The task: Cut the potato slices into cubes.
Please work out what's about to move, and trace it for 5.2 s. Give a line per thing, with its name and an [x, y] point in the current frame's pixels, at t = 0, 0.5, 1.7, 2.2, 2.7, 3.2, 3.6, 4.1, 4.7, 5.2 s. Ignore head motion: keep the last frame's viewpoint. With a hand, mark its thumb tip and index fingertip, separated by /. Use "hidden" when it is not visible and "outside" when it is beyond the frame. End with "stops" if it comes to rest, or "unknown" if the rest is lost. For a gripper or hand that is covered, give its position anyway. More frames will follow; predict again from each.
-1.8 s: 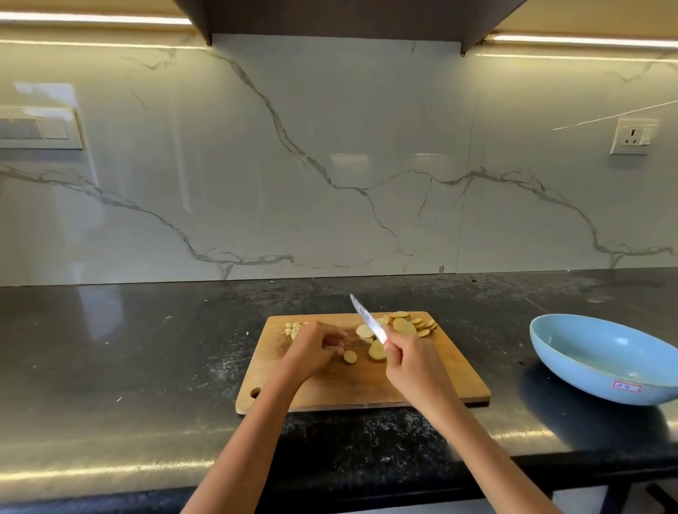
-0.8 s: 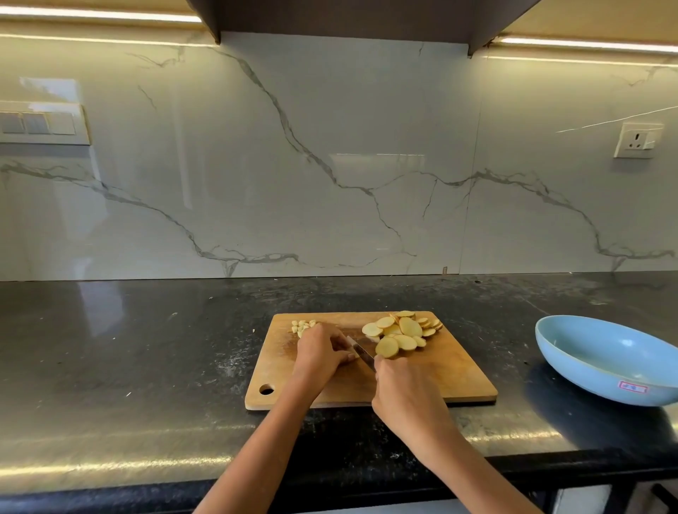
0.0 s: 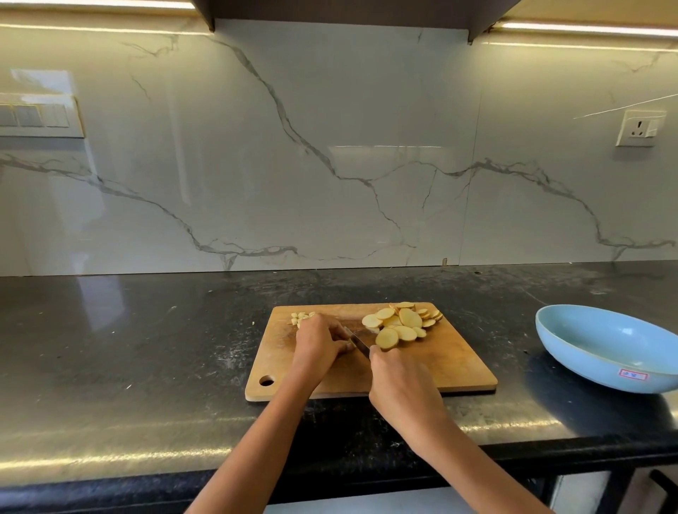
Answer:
small kitchen knife: [361, 347] [359, 347] [374, 358] [395, 357] [390, 360] [379, 355] [383, 352] [373, 356] [364, 354] [373, 353]
left hand: [350, 341]/[350, 335] [349, 342]/[349, 337] [337, 340]/[359, 333] [342, 341]/[357, 341] [355, 349]/[357, 340] [357, 349]/[355, 344] [349, 349]/[349, 339] [357, 351]/[355, 343] [354, 350]/[355, 347] [330, 330]/[340, 326]
right hand: [379, 356]/[368, 349] [368, 356]/[360, 350] [396, 373]/[390, 368] [413, 359]/[410, 364] [409, 368]/[403, 369] [393, 363]/[387, 366] [399, 365]/[391, 367] [390, 366]/[383, 370] [377, 370]/[369, 364] [383, 372]/[377, 354]

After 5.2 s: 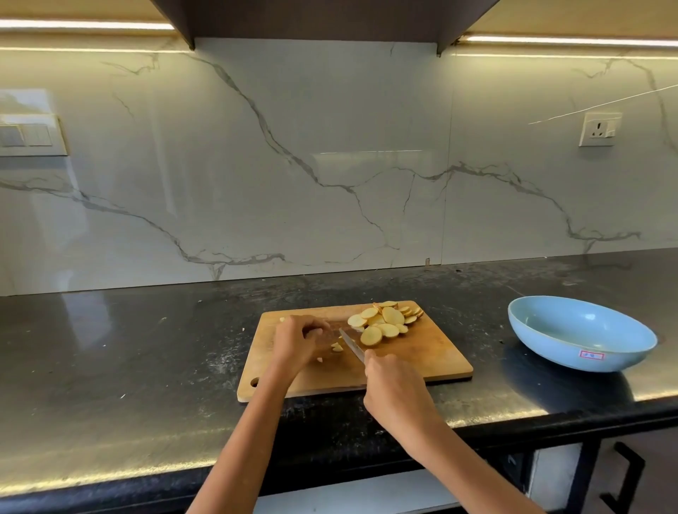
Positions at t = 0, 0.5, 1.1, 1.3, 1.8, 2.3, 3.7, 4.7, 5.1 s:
small kitchen knife: [357, 350] [361, 348] [362, 347] [366, 311] [372, 269] [386, 268] [384, 268] [367, 345] [363, 346]
small round potato slice: [336, 348] [336, 348] [336, 348] [337, 346] [305, 328] [303, 330] hidden hidden hidden
large round potato slice: [371, 336] [371, 336] [371, 336] [371, 336] [371, 336] [371, 336] [388, 332] [348, 345] [347, 345]
left hand: [317, 331]/[326, 327] [315, 332]/[322, 320] [304, 321]/[313, 291] [354, 347]/[358, 343] [310, 322]/[315, 323] [293, 327]/[301, 323] [386, 341]/[388, 316] [357, 347]/[342, 309] [356, 349]/[343, 312]
right hand: [367, 367]/[362, 351] [375, 351]/[369, 360] [377, 349]/[362, 334] [383, 318]/[373, 300] [384, 286]/[382, 271] [394, 284]/[395, 271] [393, 283]/[391, 273] [380, 347]/[372, 347] [375, 355]/[372, 357]

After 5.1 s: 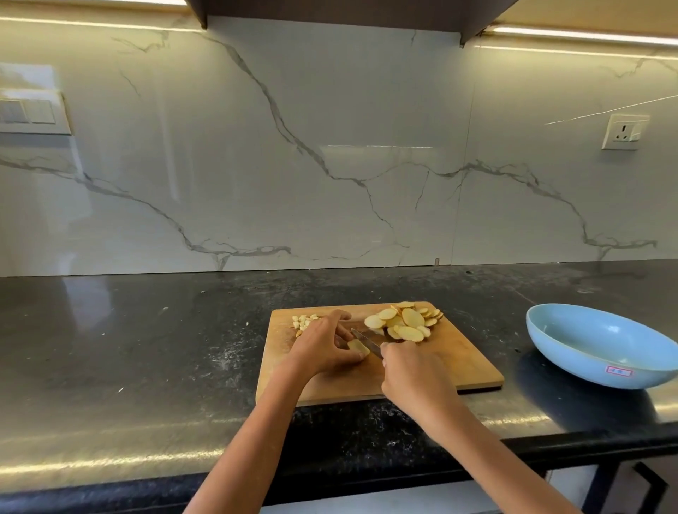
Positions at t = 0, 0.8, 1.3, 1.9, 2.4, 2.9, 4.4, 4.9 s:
small kitchen knife: [374, 349] [379, 359] [393, 338] [367, 346] [377, 365] [383, 346] [374, 365] [403, 355]
left hand: [366, 351]/[353, 311] [365, 352]/[369, 340] [365, 353]/[363, 334] [364, 355]/[351, 325] [363, 353]/[364, 339] [361, 356]/[353, 326] [357, 354]/[361, 349] [371, 354]/[361, 342]
right hand: [387, 360]/[383, 360] [394, 379]/[387, 374] [415, 346]/[423, 361] [380, 356]/[382, 369] [397, 385]/[388, 386] [398, 357]/[395, 365] [386, 382]/[383, 380] [421, 363]/[436, 379]

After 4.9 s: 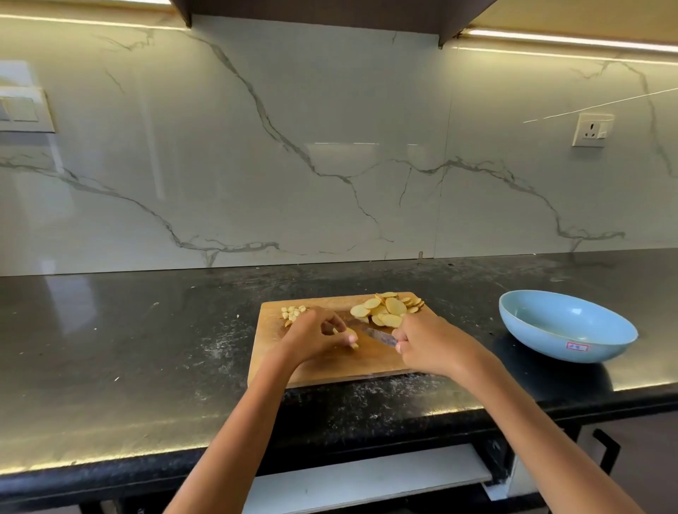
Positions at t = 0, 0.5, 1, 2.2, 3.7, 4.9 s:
small kitchen knife: [383, 337] [382, 337] [382, 336] [359, 344] [353, 341] [346, 340]
left hand: [356, 339]/[346, 329] [343, 332]/[357, 317] [346, 341]/[351, 323] [350, 346]/[350, 331] [347, 344]/[344, 332] [342, 344]/[341, 337]
right hand: [401, 344]/[413, 357] [401, 344]/[415, 354] [400, 348]/[411, 361] [366, 362]/[360, 355] [362, 359]/[357, 355] [353, 357]/[346, 354]

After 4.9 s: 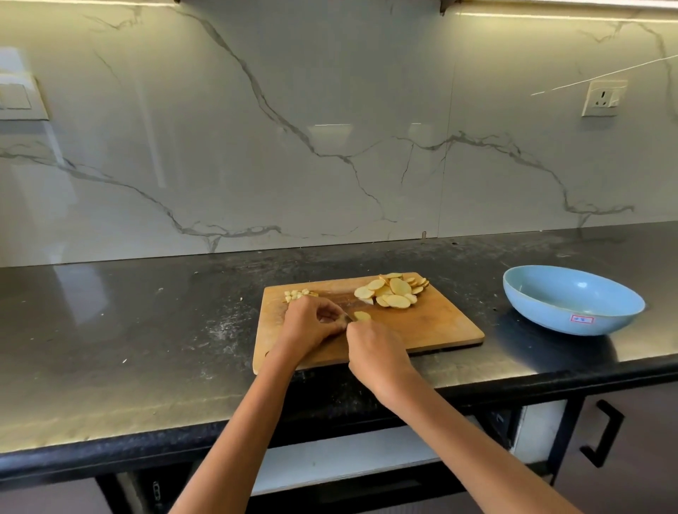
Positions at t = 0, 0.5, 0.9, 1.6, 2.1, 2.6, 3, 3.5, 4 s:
small kitchen knife: [349, 319] [360, 322] [351, 325] [352, 324] [362, 325] [361, 320] [373, 275] [358, 230] [382, 227]
large round potato slice: [353, 318] [352, 319] [351, 317] [351, 318] [352, 319] [352, 319] [361, 317] [335, 306] [314, 298]
left hand: [344, 323]/[344, 316] [346, 326]/[340, 311] [340, 326]/[338, 314] [337, 324]/[338, 314] [321, 319]/[354, 283] [318, 309]/[333, 262] [378, 319]/[375, 299] [348, 294]/[337, 295] [317, 280]/[318, 280]
right hand: [356, 335]/[349, 332] [372, 343]/[366, 337] [362, 342]/[357, 335] [366, 347]/[360, 338] [381, 327]/[365, 305] [384, 325]/[368, 305] [381, 281]/[375, 264] [369, 246]/[367, 235] [389, 241]/[392, 231]

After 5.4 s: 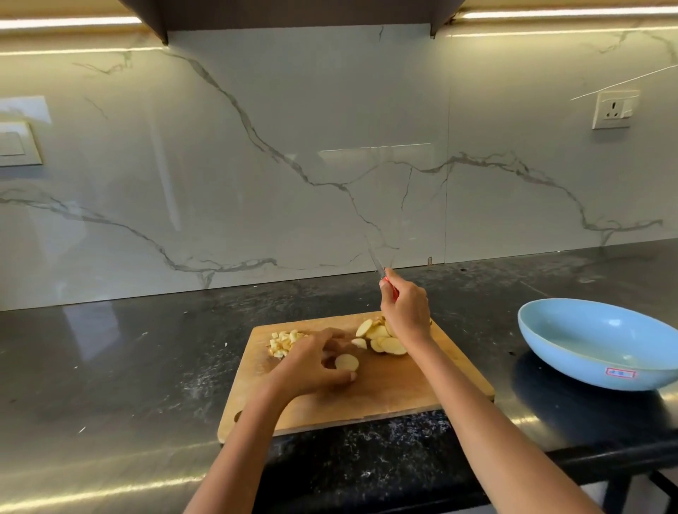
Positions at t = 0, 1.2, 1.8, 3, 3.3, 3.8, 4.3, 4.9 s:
small kitchen knife: [380, 269] [345, 358] [367, 385] [356, 382] [375, 392] [345, 370] [355, 385] [389, 366]
left hand: [355, 370]/[351, 330] [348, 364]/[329, 328] [351, 365]/[354, 353] [346, 365]/[346, 350] [346, 366]/[347, 350] [339, 369]/[325, 331] [340, 367]/[325, 331] [334, 359]/[356, 347]
right hand: [385, 278]/[388, 267] [355, 368]/[350, 366] [391, 406]/[388, 411] [378, 409]/[369, 399] [397, 403]/[397, 409] [360, 386]/[356, 381] [378, 411]/[369, 404] [411, 380]/[416, 390]

